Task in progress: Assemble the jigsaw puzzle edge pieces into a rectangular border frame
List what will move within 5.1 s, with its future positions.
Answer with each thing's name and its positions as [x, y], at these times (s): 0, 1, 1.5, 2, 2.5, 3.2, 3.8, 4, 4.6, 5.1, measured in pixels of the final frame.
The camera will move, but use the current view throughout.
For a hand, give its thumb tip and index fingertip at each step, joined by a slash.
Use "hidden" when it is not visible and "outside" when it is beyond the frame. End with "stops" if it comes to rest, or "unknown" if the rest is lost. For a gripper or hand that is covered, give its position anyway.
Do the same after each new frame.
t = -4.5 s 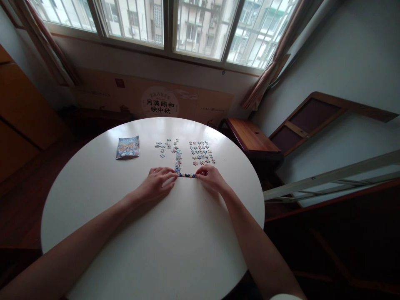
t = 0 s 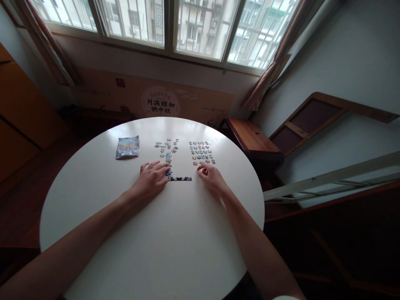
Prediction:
right hand: [200, 172]/[198, 172] [199, 172]/[197, 172] [199, 172]/[197, 172] [190, 178]/[191, 178] stops

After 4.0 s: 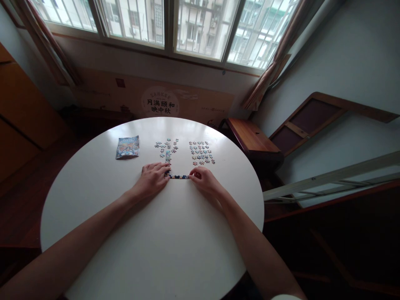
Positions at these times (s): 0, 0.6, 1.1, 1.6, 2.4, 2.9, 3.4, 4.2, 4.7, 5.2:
bluish puzzle edge piece: [174, 151] [174, 151] [174, 151] [174, 151] [174, 151] [174, 150] [183, 161] [190, 171] [191, 167] [187, 172]
right hand: [190, 177]/[190, 178] [190, 177]/[190, 177] [190, 177]/[190, 178] [190, 177]/[190, 178] [187, 172]/[184, 170] [181, 157]/[174, 146] [187, 167]/[182, 161] [191, 172]/[189, 170] [192, 168]/[189, 165] [186, 171]/[187, 171]

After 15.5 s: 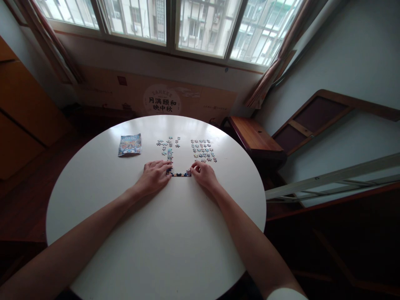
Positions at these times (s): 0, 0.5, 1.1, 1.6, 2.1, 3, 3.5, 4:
light blue puzzle piece: [164, 148] [164, 148] [164, 148] [164, 148] [164, 148] [165, 148] [165, 147] [177, 149]
right hand: [192, 169]/[191, 171] [192, 169]/[191, 170] [192, 169]/[191, 170] [192, 166]/[190, 167] [173, 147]/[173, 148] [165, 150]/[165, 149] [165, 151]/[165, 147] [178, 149]/[177, 149]

